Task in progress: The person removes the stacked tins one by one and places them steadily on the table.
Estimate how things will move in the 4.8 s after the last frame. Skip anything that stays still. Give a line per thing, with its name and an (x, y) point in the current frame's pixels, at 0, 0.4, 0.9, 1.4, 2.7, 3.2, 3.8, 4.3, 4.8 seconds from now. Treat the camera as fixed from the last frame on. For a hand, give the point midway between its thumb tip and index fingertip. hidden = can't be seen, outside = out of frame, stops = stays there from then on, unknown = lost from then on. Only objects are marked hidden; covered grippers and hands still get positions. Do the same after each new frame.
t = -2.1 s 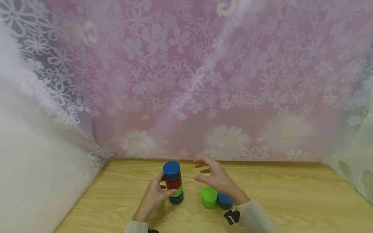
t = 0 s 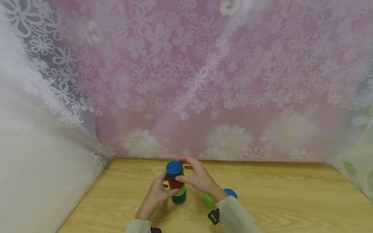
blue round tin: (175, 170) (175, 171) (177, 169) (183, 169) (200, 172) (206, 175) (213, 178) (218, 180) (225, 183)
right hand: (180, 167) (178, 169) (180, 171) (186, 171) (203, 174) (208, 176) (215, 180) (221, 182) (227, 185)

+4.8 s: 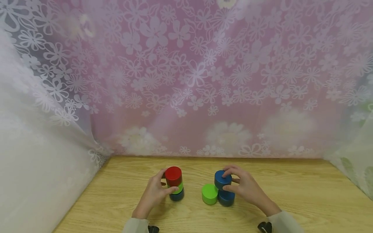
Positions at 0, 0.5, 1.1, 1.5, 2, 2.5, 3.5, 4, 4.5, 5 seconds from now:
blue round tin: (223, 180) (229, 183) (232, 185) (234, 186) (237, 187) (241, 189) (244, 196) stops
right hand: (225, 182) (231, 184) (235, 187) (236, 188) (240, 190) (244, 192) (248, 199) (245, 201) (238, 180) (226, 172)

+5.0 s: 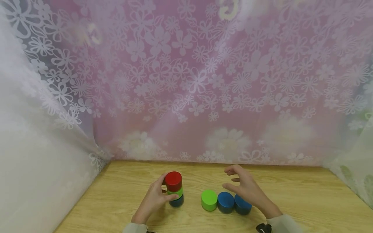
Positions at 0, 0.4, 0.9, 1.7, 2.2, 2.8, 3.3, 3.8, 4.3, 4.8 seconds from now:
red round tin: (174, 181) (174, 181) (174, 181) (174, 181) (174, 181) (174, 181) (174, 181) (174, 181) (177, 181) (184, 181)
left hand: (181, 184) (180, 190) stops
right hand: (226, 177) (215, 174) (199, 174) (185, 177) (181, 177) (178, 177) (176, 179) (177, 184) (180, 184) (187, 185)

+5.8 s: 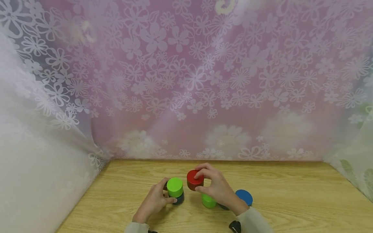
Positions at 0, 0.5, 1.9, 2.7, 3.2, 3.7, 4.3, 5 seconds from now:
red round tin: (195, 180) (202, 180) (219, 182) (230, 183) (233, 184) (238, 184) (245, 185) (255, 188)
right hand: (198, 184) (205, 184) (221, 186) (231, 187) (235, 188) (240, 187) (247, 189) (257, 192)

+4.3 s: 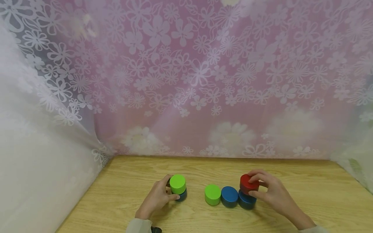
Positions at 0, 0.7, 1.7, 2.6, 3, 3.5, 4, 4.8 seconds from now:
red round tin: (249, 184) (259, 187) (267, 199) (262, 199) stops
right hand: (251, 188) (261, 191) (270, 203) (263, 200) (252, 187) (239, 177) (229, 176) (208, 175)

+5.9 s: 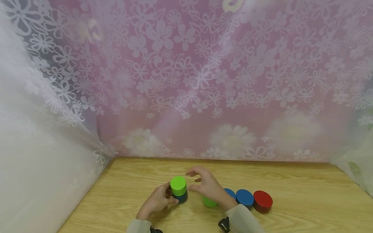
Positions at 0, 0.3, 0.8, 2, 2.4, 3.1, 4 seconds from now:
green round tin: (178, 186) (178, 186) (179, 186) (181, 185) (187, 183) (197, 182) (212, 183)
right hand: (190, 180) (185, 181) (181, 184) (182, 184) (188, 185) (197, 184) (212, 184)

